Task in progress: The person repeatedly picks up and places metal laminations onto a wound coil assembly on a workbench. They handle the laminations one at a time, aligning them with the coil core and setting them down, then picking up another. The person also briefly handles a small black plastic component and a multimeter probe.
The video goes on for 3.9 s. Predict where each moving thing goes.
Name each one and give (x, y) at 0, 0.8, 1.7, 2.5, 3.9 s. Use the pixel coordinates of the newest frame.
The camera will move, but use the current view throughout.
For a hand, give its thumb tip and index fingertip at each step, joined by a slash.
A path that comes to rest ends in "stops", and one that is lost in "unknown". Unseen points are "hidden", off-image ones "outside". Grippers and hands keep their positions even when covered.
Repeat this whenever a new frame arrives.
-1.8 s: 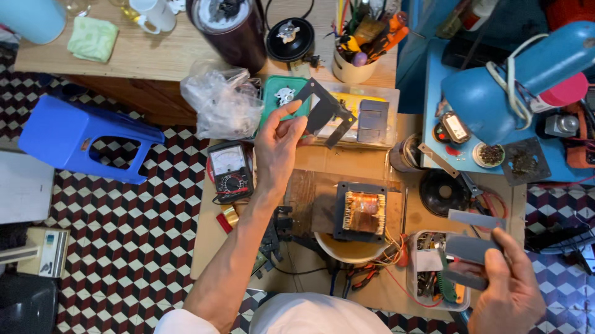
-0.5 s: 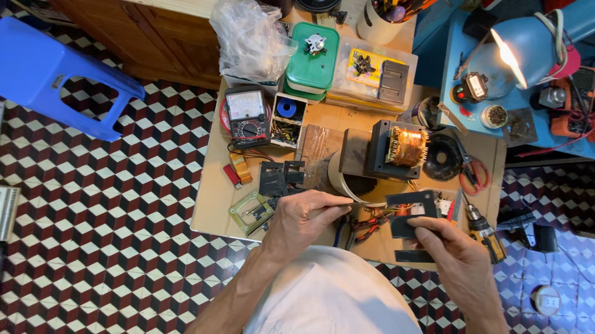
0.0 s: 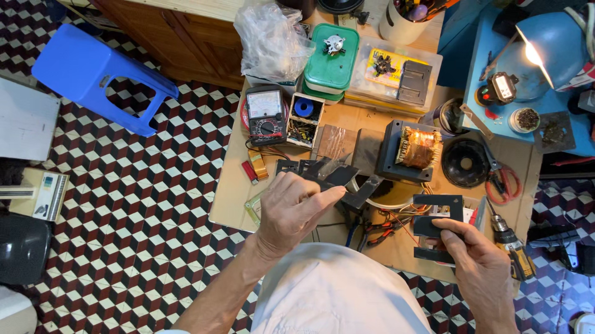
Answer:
dark E-shaped steel lamination: (342, 180) (377, 152) (389, 146) (393, 148) hidden
dark E-shaped steel lamination: (437, 226) (474, 187) (460, 157) (443, 155) (429, 149)
left hand: (333, 199)/(339, 191) (362, 133)/(363, 140) (377, 132)/(375, 140) (394, 149)/(386, 130) (399, 171)/(404, 119)
right hand: (448, 232)/(438, 221) (482, 200)/(470, 183) (447, 180)/(443, 159) (437, 177)/(433, 156) (441, 149)/(448, 130)

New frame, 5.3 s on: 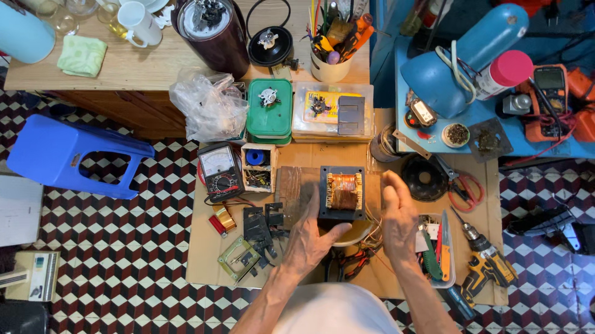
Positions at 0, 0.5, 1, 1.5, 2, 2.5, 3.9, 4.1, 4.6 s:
dark E-shaped steel lamination: hidden hidden (350, 110) (350, 111) (352, 109) (326, 100) (314, 192) (319, 189) (322, 192)
dark E-shaped steel lamination: hidden hidden (350, 112) (351, 113) (352, 111) (328, 101) (410, 278) (418, 275) (406, 216)
left hand: (348, 228)/(314, 182) (284, 272)/(245, 258) (286, 276)/(245, 261) (285, 277)/(245, 264) (282, 284)/(244, 271) (243, 230)/(229, 208) (295, 192)/(299, 181) (302, 190)/(306, 178) (314, 193)/(314, 182)
right hand: (386, 190)/(383, 176) (338, 123)/(367, 109) (339, 122)/(360, 106) (342, 127)/(365, 104) (347, 121)/(370, 94) (321, 122)/(339, 74) (418, 286)/(415, 250) (423, 280)/(423, 248) (418, 227)/(428, 206)

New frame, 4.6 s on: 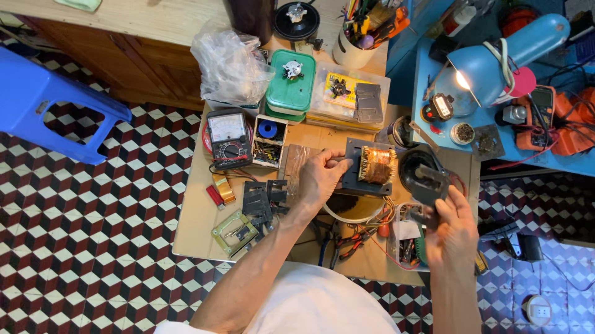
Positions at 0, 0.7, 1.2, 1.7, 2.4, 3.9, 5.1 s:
dark E-shaped steel lamination: (428, 193) (415, 165) (399, 167) (391, 166) hidden hidden hidden
dark E-shaped steel lamination: hidden hidden hidden hidden hidden (366, 95) (361, 191)
dark E-shaped steel lamination: hidden hidden hidden hidden hidden (367, 97) (362, 193)
left hand: (350, 163)/(346, 153) (357, 174)/(354, 148) (361, 179)/(356, 150) (369, 187)/(356, 149) (375, 193)/(360, 151) (314, 223)/(270, 201) (352, 191)/(357, 199)
right hand: (440, 202)/(448, 186) (428, 168)/(434, 153) (416, 168)/(418, 155) (398, 168)/(399, 159) (395, 181)/(399, 165) (360, 103)/(381, 97) (387, 196)/(366, 191)

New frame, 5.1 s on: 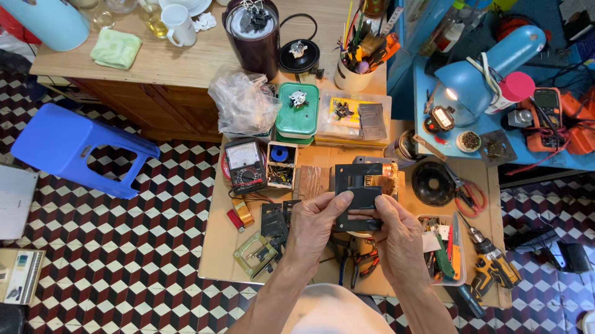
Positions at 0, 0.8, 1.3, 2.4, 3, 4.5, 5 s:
dark E-shaped steel lamination: (358, 197) (328, 198) (317, 205) (325, 224) (320, 245) (356, 176) hidden
dark E-shaped steel lamination: (360, 198) (331, 206) (358, 243) (335, 221) (337, 228) (429, 184) (417, 179)
left hand: (348, 197)/(356, 204) (322, 196)/(327, 189) (322, 211)/(324, 200) (319, 224)/(326, 225) (329, 248)/(324, 231) (354, 172)/(351, 162) (353, 200)/(346, 149)
right hand: (384, 198)/(365, 196) (341, 208)/(331, 212) (375, 207)/(359, 221) (354, 226)/(357, 216) (347, 230)/(341, 221) (445, 189)/(449, 172) (436, 180)/(437, 166)

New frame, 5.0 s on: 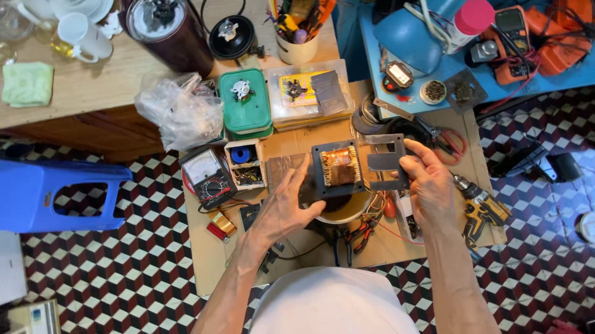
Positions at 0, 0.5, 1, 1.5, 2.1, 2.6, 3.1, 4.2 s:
dark E-shaped steel lamination: (386, 161) (363, 164) (360, 161) (357, 168) hidden hidden hidden hidden
dark E-shaped steel lamination: hidden hidden hidden hidden hidden hidden (324, 95) (409, 217)
dark E-shaped steel lamination: hidden hidden hidden hidden hidden hidden (324, 96) (411, 219)
left hand: (321, 205)/(303, 151) (334, 205)/(309, 141) (336, 202)/(310, 138) (347, 203)/(304, 160) (358, 214)/(307, 158) (275, 247)/(238, 230) (272, 239)/(240, 228) (401, 207)/(412, 201)
right hand: (405, 159)/(405, 142) (380, 159)/(379, 144) (375, 155)/(374, 140) (368, 171)/(362, 154) (384, 160)/(358, 151) (317, 110)/(345, 95) (317, 105)/(341, 94) (431, 219)/(428, 213)

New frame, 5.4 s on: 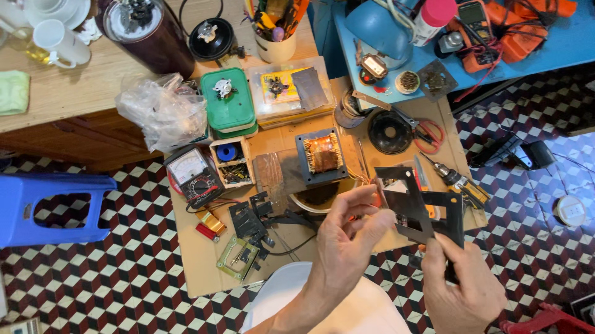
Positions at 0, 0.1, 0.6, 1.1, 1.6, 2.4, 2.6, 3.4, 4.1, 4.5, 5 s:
dark E-shaped steel lamination: (405, 203) (411, 217) (277, 197) (307, 166) (308, 165) (311, 166) hidden hidden hidden hidden hidden
dark E-shaped steel lamination: (443, 223) (422, 235) (425, 214) (428, 199) (416, 193) (395, 170) (387, 167) (401, 161) (407, 202) (385, 160) (356, 162)
left hand: (389, 219)/(377, 189) (398, 231)/(382, 193) (268, 198)/(270, 186) (298, 167)/(300, 156) (300, 165)/(301, 155) (300, 171)/(295, 160) (305, 177)/(300, 157) (305, 190)/(304, 179) (401, 204)/(404, 194) (295, 180)/(287, 165) (308, 175)/(300, 161)
right hand: (431, 240)/(434, 233) (409, 249)/(417, 236) (423, 232)/(427, 211) (436, 212)/(457, 182) (422, 204)/(443, 174) (410, 178)/(407, 161) (405, 170)/(403, 162) (419, 173)/(424, 163) (426, 216)/(421, 204) (401, 155)/(392, 151) (374, 156)/(367, 154)

